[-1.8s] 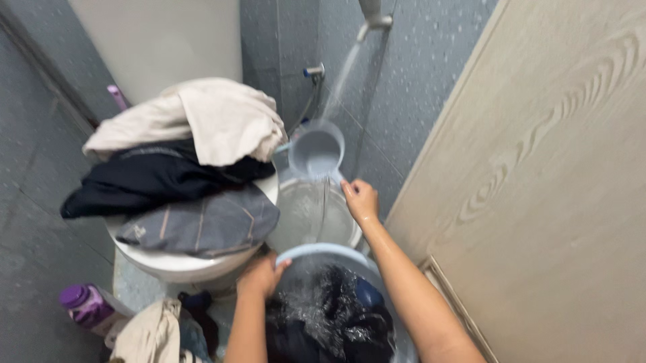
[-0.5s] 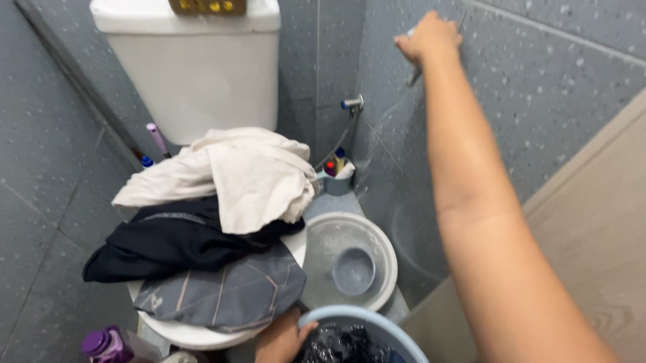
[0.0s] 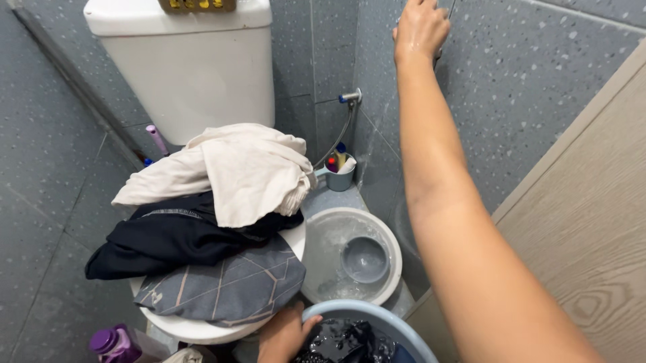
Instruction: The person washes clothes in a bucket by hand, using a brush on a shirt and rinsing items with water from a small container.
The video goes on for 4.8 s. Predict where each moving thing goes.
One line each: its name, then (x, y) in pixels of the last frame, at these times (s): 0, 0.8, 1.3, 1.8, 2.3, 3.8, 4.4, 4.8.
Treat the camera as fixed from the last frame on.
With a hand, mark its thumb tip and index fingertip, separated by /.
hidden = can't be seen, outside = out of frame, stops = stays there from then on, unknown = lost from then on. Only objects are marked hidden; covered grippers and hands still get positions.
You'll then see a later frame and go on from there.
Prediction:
metal tap knob: (411, 25) (410, 45) stops
large glossy black garment: (343, 343) (343, 343) (343, 343) outside (353, 362) (347, 362) outside outside
left hand: (320, 317)/(300, 318) (321, 332)/(298, 325) (228, 359)/(229, 358) outside outside (348, 357)/(330, 340) outside/(370, 344) outside
right hand: (397, 31)/(420, 7) (257, 205)/(281, 155) (266, 310)/(265, 304) outside outside outside/(382, 362) outside/(353, 356) outside

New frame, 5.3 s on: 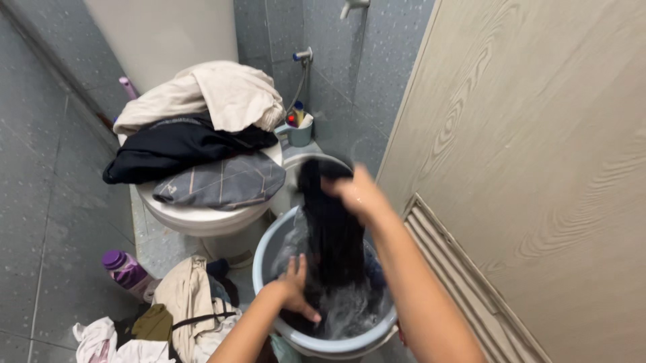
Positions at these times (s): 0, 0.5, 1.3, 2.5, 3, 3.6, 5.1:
large glossy black garment: (331, 227) (407, 102) (285, 138) (186, 100) (189, 107) stops
small blue cloth: (360, 233) (360, 233) (360, 233) (360, 233) (303, 265) (298, 210) (313, 231)
left hand: (315, 322)/(298, 254) (281, 169)/(289, 169) (230, 106)/(228, 79) (96, 147)/(73, 139) (265, 157)/(264, 138) (310, 216)/(328, 221) (310, 228)/(305, 210)
right hand: (323, 186)/(321, 174) outside (349, 133)/(316, 121) (237, 104)/(254, 99) (316, 286)/(319, 270) (287, 195)/(291, 200) (340, 198)/(344, 199)

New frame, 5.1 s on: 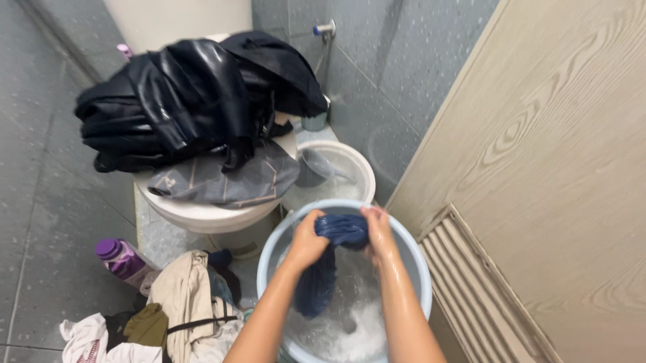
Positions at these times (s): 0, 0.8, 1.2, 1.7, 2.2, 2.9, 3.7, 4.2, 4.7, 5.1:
small blue cloth: (331, 242) (319, 179) outside (202, 51) (184, 49) stops
olive green cloth: (145, 325) (145, 325) (145, 325) (145, 325) (145, 325) (99, 314) (355, 273) (330, 257) (307, 242) (339, 261)
white garment with pink stripes: (99, 344) (99, 344) (99, 344) (99, 344) (99, 344) outside (359, 333) (348, 303) (349, 309) (349, 309)
left hand: (329, 238)/(324, 217) (302, 150)/(304, 152) outside (204, 71)/(175, 31) (139, 188)/(134, 177) (86, 304)/(76, 288) (313, 275)/(302, 240) (329, 281)/(319, 270) (284, 247)/(301, 237) (320, 226)/(317, 243)
right hand: (364, 207)/(367, 208) (324, 155)/(329, 162) outside (214, 89)/(210, 48) (183, 309)/(181, 278) (166, 351)/(152, 313) (373, 259)/(358, 241) (337, 286)/(344, 276) (264, 263)/(271, 248) (349, 228)/(357, 220)

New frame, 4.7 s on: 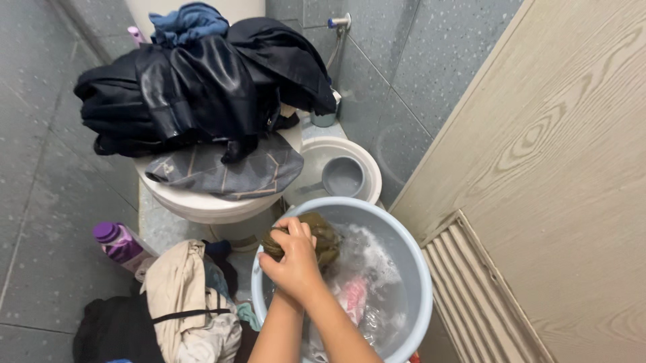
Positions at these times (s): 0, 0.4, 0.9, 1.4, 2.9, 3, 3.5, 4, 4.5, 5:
large glossy black garment: (204, 89) (204, 89) (204, 89) (204, 89) (204, 89) (204, 89) (205, 71) (197, 37) (196, 24) (196, 24)
olive green cloth: (308, 238) (339, 258) (321, 265) (336, 237) outside (177, 2) hidden hidden hidden hidden
white garment with pink stripes: (353, 297) (353, 297) (353, 297) (353, 297) hidden hidden hidden hidden hidden (363, 276)
left hand: (284, 241)/(302, 232) (322, 221)/(319, 239) (324, 297)/(313, 262) (350, 263)/(319, 224) (288, 270)/(271, 232) (289, 279)/(274, 234) (284, 277)/(278, 234) (283, 266)/(282, 231) (277, 267)/(277, 227) (267, 229)/(279, 204)
right hand: (262, 257)/(270, 243) (351, 226)/(360, 218) (330, 271)/(352, 259) (332, 201)/(329, 207) outside (204, 48)/outside (221, 72)/(200, 36) (199, 33)/(195, 3) (237, 92)/(234, 59) (314, 296)/(313, 265)

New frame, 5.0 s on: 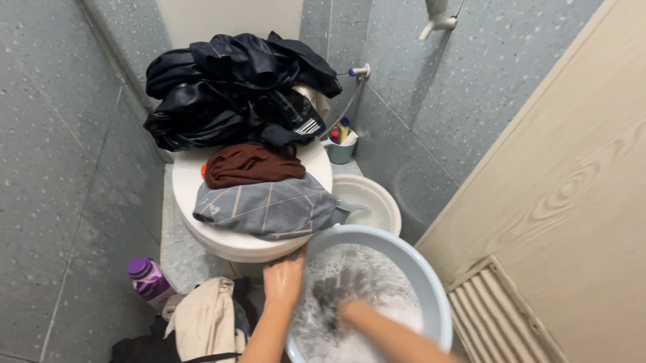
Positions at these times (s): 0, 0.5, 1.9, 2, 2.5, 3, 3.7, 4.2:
white garment with pink stripes: (389, 318) (374, 284) (268, 129) (234, 118) (226, 148) (239, 146) stops
beige garment: (207, 321) (207, 321) (207, 321) (207, 321) (207, 321) (215, 319) (285, 215) (383, 276)
left hand: (294, 266)/(306, 241) (369, 304)/(333, 235) (228, 121)/(227, 133) (192, 108)/(194, 120) (198, 183)/(188, 170) (213, 344)/(197, 330) (246, 194)/(265, 159) (345, 335)/(339, 280)
right hand: (336, 337)/(334, 304) (352, 229)/(351, 229) (297, 95)/(276, 103) (271, 89)/(258, 94) (264, 169)/(257, 127) (225, 350)/(224, 333) (332, 221)/(327, 196) (415, 251)/(402, 233)

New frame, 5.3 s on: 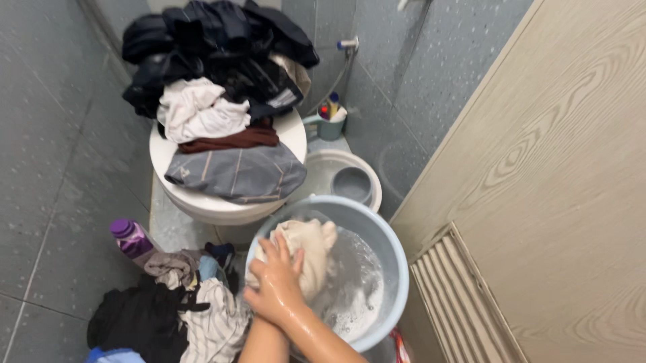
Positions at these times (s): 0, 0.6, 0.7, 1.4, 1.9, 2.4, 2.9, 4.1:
beige garment: (300, 254) (322, 239) (326, 254) (321, 265) (338, 196) (366, 189) (334, 196) (176, 97)
left hand: (289, 254)/(275, 249) (290, 237)/(275, 221) (296, 251)/(268, 220) (308, 255)/(294, 239) (336, 246)/(292, 213) (290, 149)/(297, 140) (298, 180)/(294, 172) (190, 115)/(186, 100)
right hand: (249, 292)/(255, 278) (361, 208)/(367, 199) (359, 224)/(364, 203) (330, 271)/(335, 259) (350, 86)/(333, 89) (384, 187)/(340, 193) (365, 168)/(339, 161) (230, 109)/(249, 94)

